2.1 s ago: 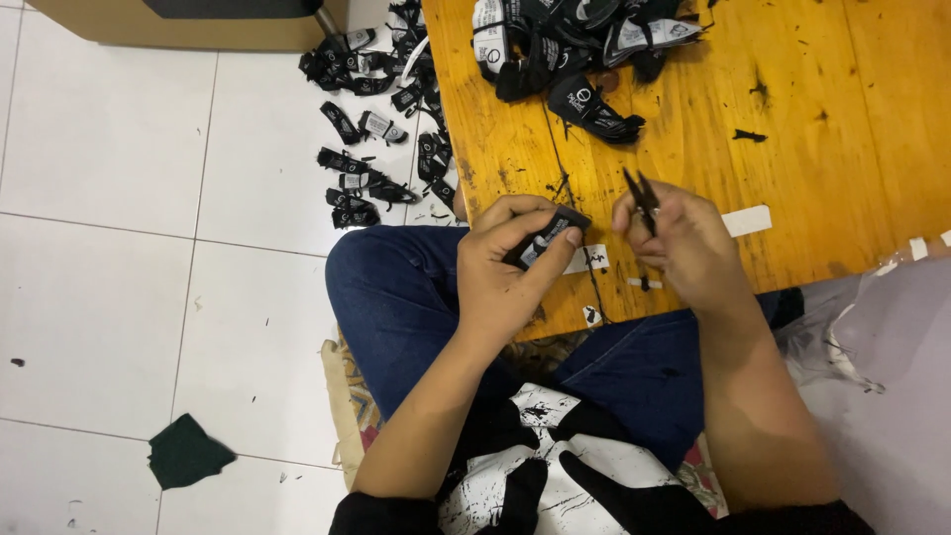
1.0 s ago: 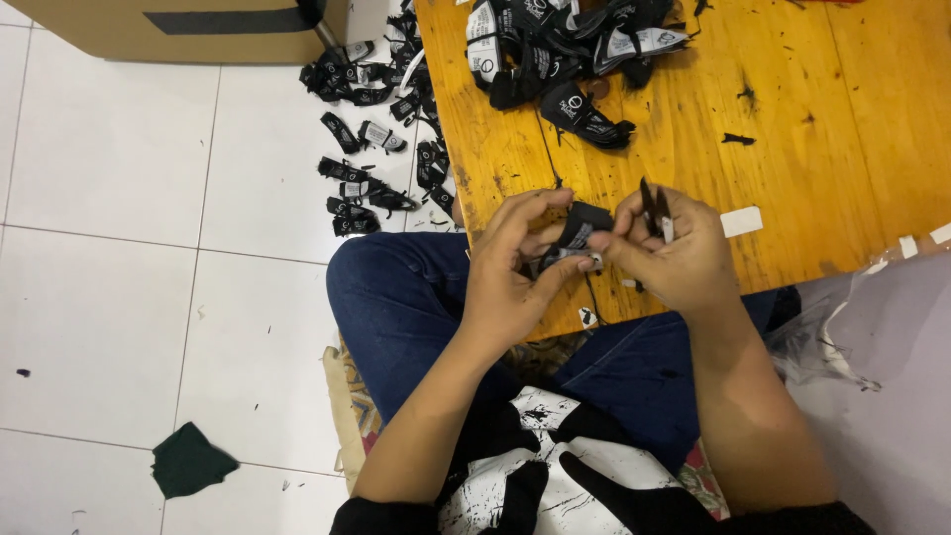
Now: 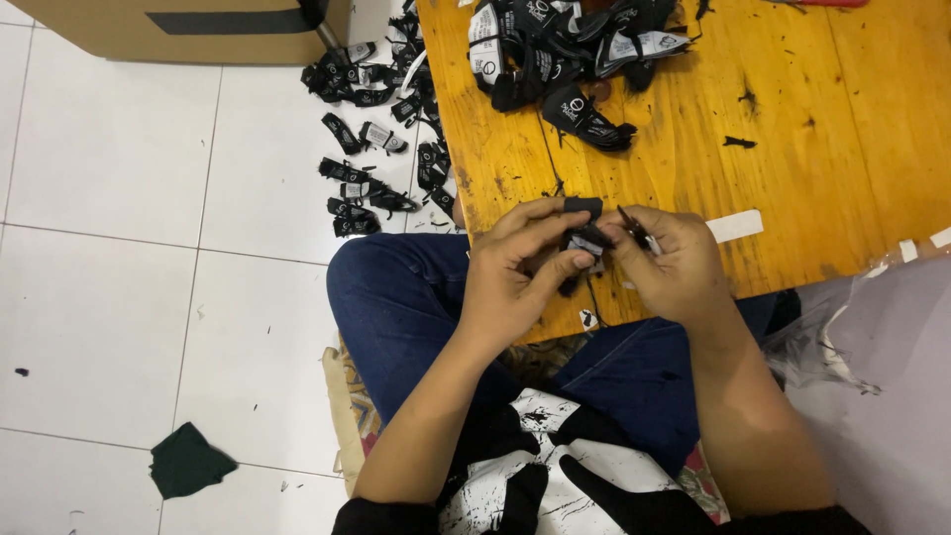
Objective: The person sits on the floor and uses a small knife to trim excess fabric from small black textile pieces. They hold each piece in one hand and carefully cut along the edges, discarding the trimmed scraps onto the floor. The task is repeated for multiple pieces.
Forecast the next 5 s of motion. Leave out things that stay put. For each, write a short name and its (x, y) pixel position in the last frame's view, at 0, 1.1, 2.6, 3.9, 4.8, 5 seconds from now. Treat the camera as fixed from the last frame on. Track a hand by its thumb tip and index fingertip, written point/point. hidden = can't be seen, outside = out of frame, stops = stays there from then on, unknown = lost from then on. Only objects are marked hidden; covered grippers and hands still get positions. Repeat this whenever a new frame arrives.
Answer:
bundle of black fabric labels: (580, 242) (574, 249) (556, 247) (539, 231) stops
small black thread snips: (639, 233) (659, 224) (700, 193) (590, 228) stops
left hand: (584, 249)/(582, 208) (579, 252)/(582, 235) (571, 243)/(572, 237) (560, 231)/(554, 215) stops
right hand: (607, 223)/(595, 225) (594, 247)/(603, 235) (639, 199)/(644, 201) (604, 204)/(610, 265) stops

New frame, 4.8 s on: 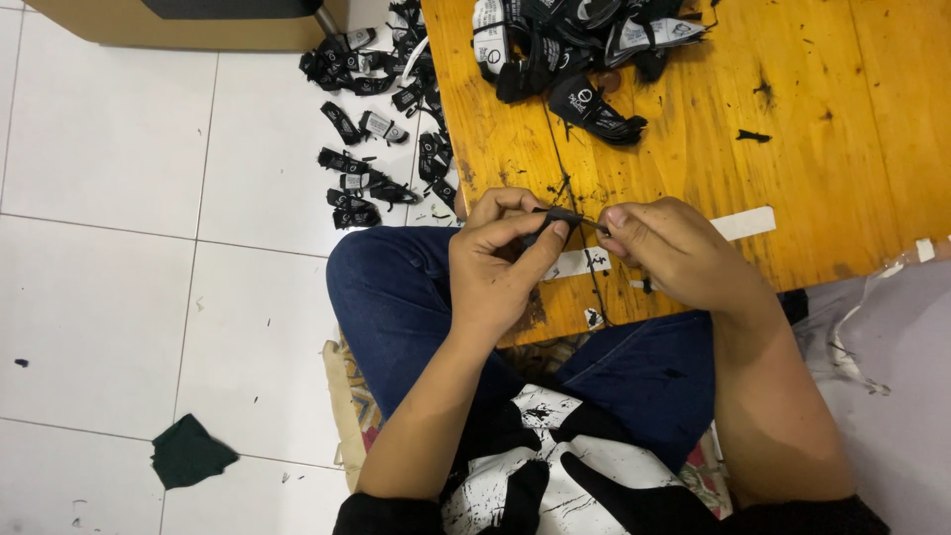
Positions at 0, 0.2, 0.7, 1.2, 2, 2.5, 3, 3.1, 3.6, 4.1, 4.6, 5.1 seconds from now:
bundle of black fabric labels: (544, 229) (544, 229) (544, 229) (546, 233) (547, 236) (549, 240) (548, 237) (548, 237) (551, 234) (581, 249) stops
small black thread snips: (597, 226) (598, 226) (597, 226) (598, 229) (600, 230) (599, 232) (601, 232) (600, 232) (609, 220) (648, 214) (662, 253) (666, 238)
left hand: (562, 229)/(557, 212) (561, 228)/(558, 213) (561, 228)/(558, 213) (572, 234)/(566, 217) (570, 233)/(567, 222) (579, 237)/(573, 224) (574, 232)/(572, 221) (574, 231)/(570, 220) (573, 232)/(570, 216) (607, 277)/(589, 220) (569, 229)/(577, 209) (563, 227)/(573, 204)
right hand: (613, 202)/(619, 266) (610, 201)/(625, 267) (614, 204)/(630, 266) (612, 202)/(625, 269) (610, 203)/(629, 270) (607, 202)/(625, 272) (612, 203)/(632, 270) (611, 202)/(631, 269) (627, 200)/(622, 264) (603, 232)/(604, 220) (591, 286)/(599, 239) (607, 251)/(607, 245)

